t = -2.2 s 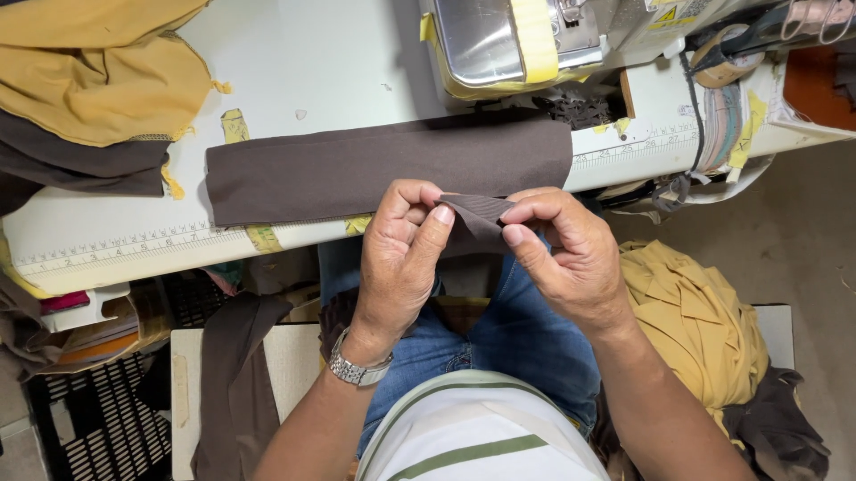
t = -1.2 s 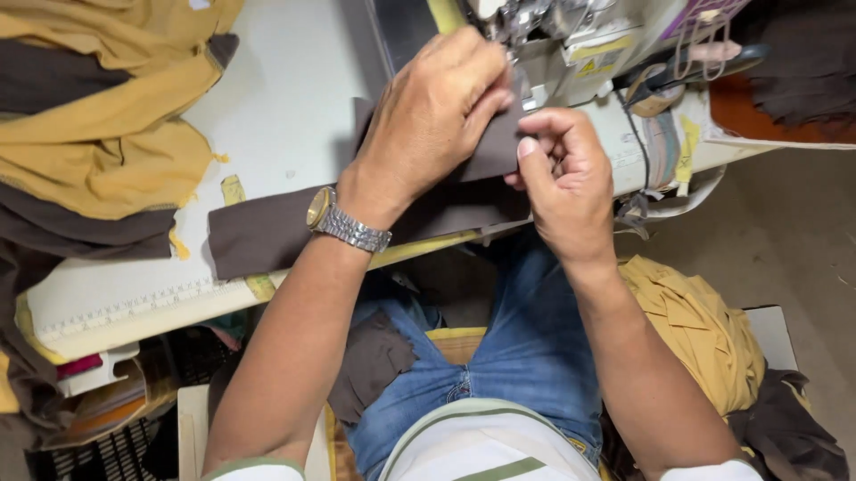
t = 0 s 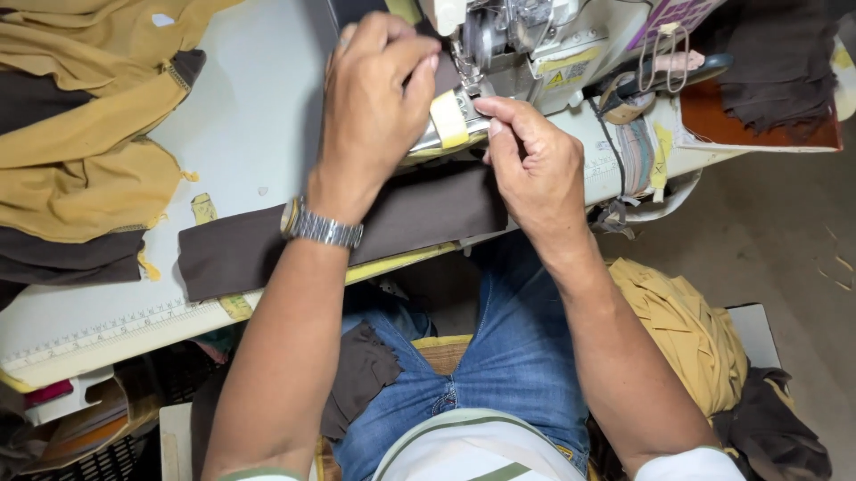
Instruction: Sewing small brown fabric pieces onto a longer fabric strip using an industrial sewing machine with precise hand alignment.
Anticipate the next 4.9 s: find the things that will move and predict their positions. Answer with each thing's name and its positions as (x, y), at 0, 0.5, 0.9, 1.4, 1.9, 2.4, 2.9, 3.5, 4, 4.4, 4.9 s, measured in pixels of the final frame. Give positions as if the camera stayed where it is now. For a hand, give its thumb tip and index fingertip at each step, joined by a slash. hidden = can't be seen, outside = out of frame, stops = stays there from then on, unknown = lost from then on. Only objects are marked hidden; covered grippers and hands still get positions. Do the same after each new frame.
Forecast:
brown fabric strip: (441, 73) (377, 278) (338, 402) (352, 392) (365, 382) stops
brown fabric strip: (368, 224) (368, 224) (368, 224) (368, 224) (348, 224) (257, 270) (441, 268) (436, 261) (440, 256) (477, 138) (480, 117)
left hand: (430, 56)/(436, 54) (276, 34)/(288, 42) (341, 360)/(352, 352) (500, 201)/(497, 196) (471, 226)/(470, 196) (158, 324)/(59, 267) (447, 230)/(438, 241) (414, 219)/(413, 218) (411, 229)/(414, 210) (462, 112)/(472, 107) (468, 83)/(466, 75)
right hand: (495, 127)/(477, 103) (536, 176)/(526, 143) (546, 202)/(535, 187) (550, 197)/(538, 184) (487, 192)/(484, 196) (496, 199)/(493, 213) (480, 237)/(473, 234) (476, 258)/(458, 241) (467, 239)/(457, 235) (501, 144)/(504, 140) (499, 124)/(514, 114)

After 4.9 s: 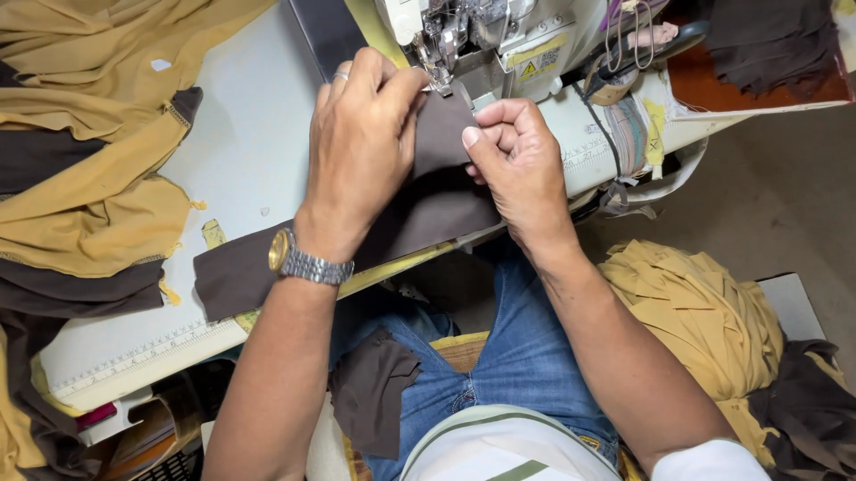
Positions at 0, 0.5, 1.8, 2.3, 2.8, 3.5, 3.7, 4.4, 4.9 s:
brown fabric strip: (441, 134) (453, 122) (391, 55) (204, 275) (264, 333) (337, 402) stops
brown fabric strip: (374, 238) (374, 238) (374, 238) (374, 238) (374, 238) (336, 248) (329, 250) (317, 229) (395, 280)
left hand: (427, 101)/(425, 93) (461, 156)/(454, 153) (377, 38)/(380, 40) (200, 233)/(202, 242) (437, 297)/(438, 282) (468, 211)/(475, 213) (462, 210)/(469, 208) (221, 294)/(222, 233) (391, 261)/(400, 257)
right hand: (468, 135)/(483, 123) (468, 167)/(480, 126) (474, 128)/(452, 108) (563, 197)/(553, 186) (526, 198)/(516, 193) (501, 200)/(494, 208) (491, 198)/(490, 176) (492, 158)/(505, 189) (455, 239)/(454, 247)

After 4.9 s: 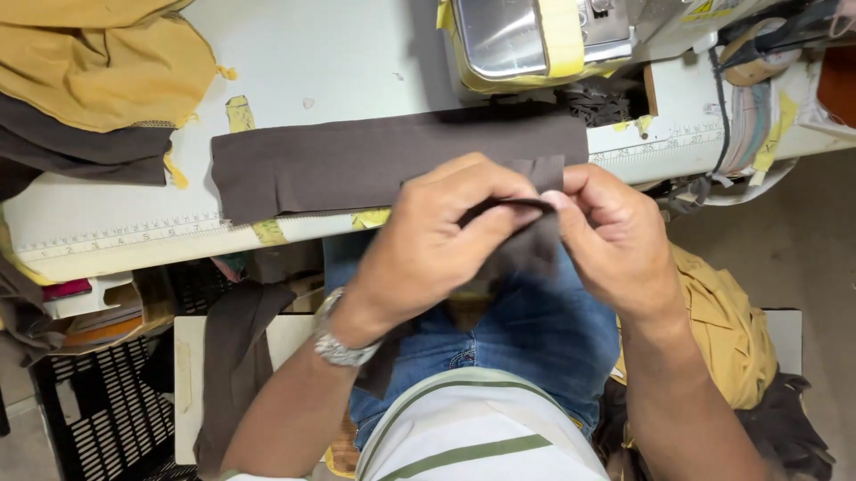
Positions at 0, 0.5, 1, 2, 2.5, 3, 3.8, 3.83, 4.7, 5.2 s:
brown fabric strip: (519, 227) (514, 237) (585, 140) outside (282, 261) (389, 348) stops
brown fabric strip: (395, 160) (395, 160) (395, 160) (395, 160) (395, 160) (395, 160) (484, 153) (455, 152) (531, 235) (519, 209)
left hand: (504, 201)/(519, 198) (530, 205)/(514, 202) (599, 87)/(592, 79) outside (282, 212)/(289, 224) (485, 189)/(485, 184) (436, 186)/(465, 130) (390, 184)/(420, 123) (548, 201)/(532, 210) (532, 206)/(519, 190)
right hand: (552, 193)/(545, 201) (548, 214)/(527, 208) (615, 110)/(606, 107) (619, 36)/(637, 52) (668, 182)/(664, 202) (615, 175)/(626, 176) (591, 132)/(614, 181) (604, 127)/(624, 179) (560, 209)/(549, 203) (547, 219)/(532, 212)

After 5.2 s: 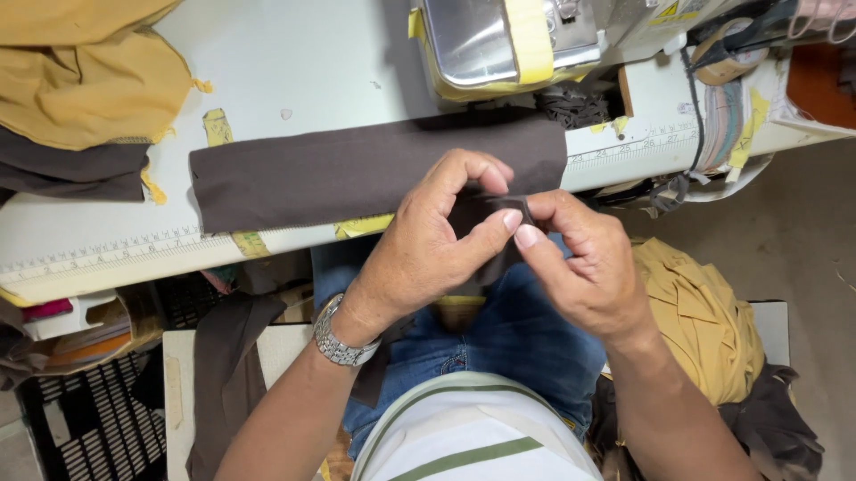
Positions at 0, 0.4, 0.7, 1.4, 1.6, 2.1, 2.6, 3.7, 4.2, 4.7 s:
brown fabric strip: (492, 220) (564, 106) (552, 68) outside (232, 103) (376, 343) stops
brown fabric strip: (374, 171) (374, 171) (374, 171) (374, 171) (374, 171) (374, 171) (391, 167) (404, 193) (486, 226) (492, 211)
left hand: (509, 216)/(496, 200) (576, 65)/(564, 62) (558, 10)/(542, 11) outside (220, 44)/(216, 79) (472, 247)/(474, 237) (559, 153)/(553, 160) (282, 180)/(284, 146) (502, 176)/(489, 186) (485, 173)/(482, 176)
right hand: (526, 227)/(511, 220) (594, 92)/(598, 79) (584, 72)/(599, 61) (604, 69)/(619, 66) (635, 143)/(648, 138) (608, 161)/(620, 157) (641, 156)/(637, 152) (532, 167)/(532, 182) (529, 198)/(512, 192) (525, 244)/(510, 188)

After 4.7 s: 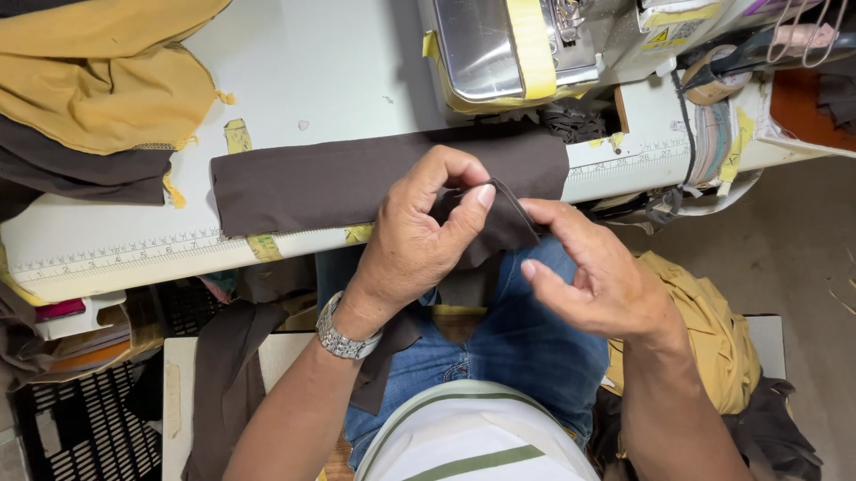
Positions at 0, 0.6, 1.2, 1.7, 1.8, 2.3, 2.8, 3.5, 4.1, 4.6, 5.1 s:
brown fabric strip: (498, 227) (562, 116) (525, 21) outside (329, 100) (379, 354) stops
brown fabric strip: (374, 180) (374, 180) (374, 180) (374, 180) (374, 180) (374, 180) (413, 175) (368, 185) (511, 243) (508, 235) (575, 110)
left hand: (490, 192)/(486, 194) (566, 81)/(556, 80) outside outside (316, 19)/(310, 46) (449, 264)/(453, 252) (561, 174)/(557, 173) (161, 184)/(143, 172) (523, 202)/(510, 213) (519, 214)/(501, 199) (571, 68)/(556, 66)
right hand: (526, 258)/(512, 206) (591, 125)/(593, 113) (583, 63)/(600, 78) (618, 131)/(627, 127) (629, 162)/(639, 160) (602, 171)/(607, 168) (638, 172)/(629, 172) (587, 159)/(595, 187) (530, 214)/(518, 210) (530, 232)/(511, 221) (587, 104)/(595, 93)

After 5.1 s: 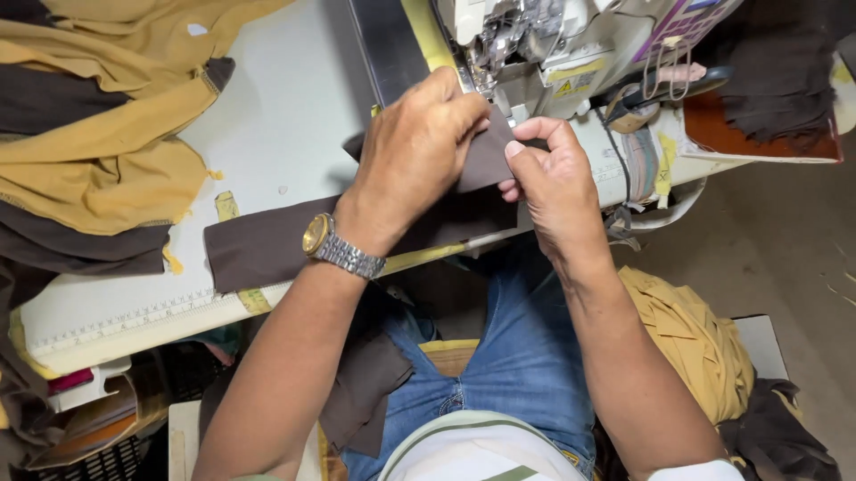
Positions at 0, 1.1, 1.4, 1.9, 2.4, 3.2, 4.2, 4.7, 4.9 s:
brown fabric strip: (484, 154) (352, 55) (278, 328) (360, 384) stops
brown fabric strip: (301, 243) (301, 243) (301, 243) (301, 243) (301, 243) (358, 229) (441, 264) (488, 176) (490, 135)
left hand: (485, 120)/(473, 120) outside/(315, 4) (284, 282)/(286, 288) (427, 251)/(428, 248) (499, 205)/(493, 197) (433, 237)/(428, 193) (453, 233)/(442, 236) (490, 138)/(486, 135) (490, 108)/(476, 114)
right hand: (510, 145)/(516, 135) (544, 160)/(555, 160) (571, 212)/(582, 212) (543, 211)/(550, 211) (557, 204)/(555, 205) (501, 182)/(497, 201) (468, 235)/(458, 237) (512, 152)/(512, 148) (513, 137)/(522, 126)

